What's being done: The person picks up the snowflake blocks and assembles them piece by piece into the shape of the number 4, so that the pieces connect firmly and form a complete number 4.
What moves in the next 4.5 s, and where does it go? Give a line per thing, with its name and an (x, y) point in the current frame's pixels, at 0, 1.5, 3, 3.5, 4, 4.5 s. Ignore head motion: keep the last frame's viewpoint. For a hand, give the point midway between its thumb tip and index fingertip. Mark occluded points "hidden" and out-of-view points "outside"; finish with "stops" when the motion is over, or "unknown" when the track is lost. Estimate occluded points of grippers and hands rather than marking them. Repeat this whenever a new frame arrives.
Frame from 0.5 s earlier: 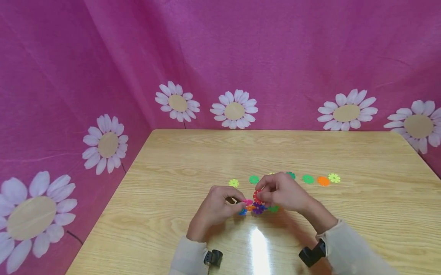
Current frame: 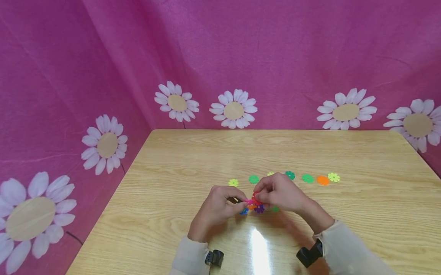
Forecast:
red snowflake block: (256, 198) (250, 200) (246, 201) stops
left hand: (249, 200) (244, 200) (239, 202) stops
right hand: (257, 194) (251, 190) (253, 179) stops

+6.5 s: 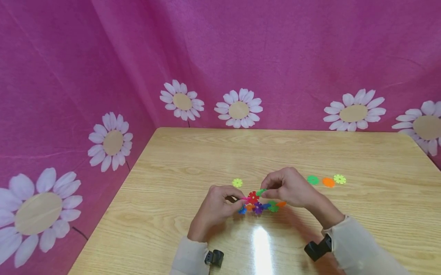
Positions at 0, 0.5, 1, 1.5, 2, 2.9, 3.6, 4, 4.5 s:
light green snowflake block: (261, 192) (261, 193) (260, 194) (258, 194) (258, 195) (251, 196) stops
right hand: (262, 192) (262, 193) (261, 194) (260, 194) (260, 195) (253, 196) (267, 178) (275, 167) (274, 173)

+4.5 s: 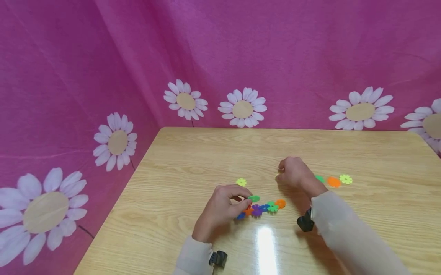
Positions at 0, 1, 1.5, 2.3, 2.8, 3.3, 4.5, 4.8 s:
yellow snowflake block: (280, 175) (279, 176) (277, 182) (265, 193) (264, 195) (263, 194) (259, 196) (259, 195)
right hand: (278, 173) (278, 174) (276, 179) (265, 188) (265, 190) (264, 189) (259, 190) (258, 182)

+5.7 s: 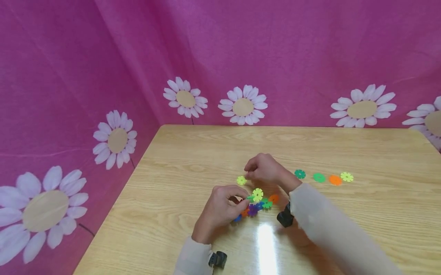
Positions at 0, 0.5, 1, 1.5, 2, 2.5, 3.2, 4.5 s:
yellow snowflake block: (241, 180) (241, 180) (242, 180) (250, 179) (258, 180) (264, 183) (263, 185) (266, 187)
right hand: (247, 173) (244, 180) (246, 182) (252, 176) (260, 177) (266, 180) (265, 184) (270, 185)

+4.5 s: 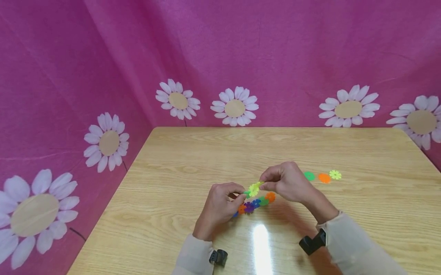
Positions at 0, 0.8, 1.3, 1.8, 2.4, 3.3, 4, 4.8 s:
multicolored snowflake block assembly: (249, 208) (248, 209) (249, 210) (251, 212) (257, 210) (253, 201) (244, 199) (239, 200)
red snowflake block: hidden hidden hidden (242, 198) (246, 197) (253, 184) (253, 181) (250, 191)
light green snowflake block: (247, 194) (245, 195) (244, 194) (247, 193) (251, 192) (261, 181) (261, 181) (254, 195)
yellow snowflake block: (253, 190) (251, 191) (251, 189) (253, 188) (257, 186) (270, 178) (270, 182) (259, 200)
yellow snowflake block: (257, 185) (255, 184) (255, 182) (256, 181) (262, 180) (278, 175) (276, 182) (262, 203)
left hand: (248, 193) (247, 194) (245, 194) (247, 193) (248, 202) (246, 191) (239, 181) (241, 182)
right hand: (261, 184) (258, 183) (257, 181) (258, 180) (263, 178) (280, 172) (277, 178) (294, 164)

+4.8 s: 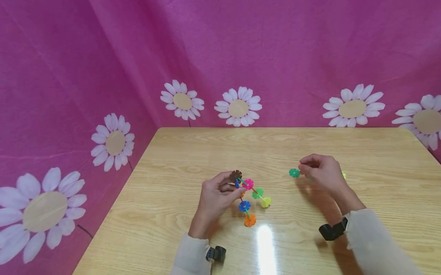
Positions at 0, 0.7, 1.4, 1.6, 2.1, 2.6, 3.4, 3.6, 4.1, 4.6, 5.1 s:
dark green snowflake block: (294, 173) (292, 172) (294, 172) (294, 172) (293, 173) (287, 176) (266, 199) (262, 201) (259, 204) (259, 205) (256, 207)
right hand: (298, 163) (291, 170) (292, 173) (292, 174) (290, 174) (285, 177) (264, 199) (261, 201) (259, 203) stops

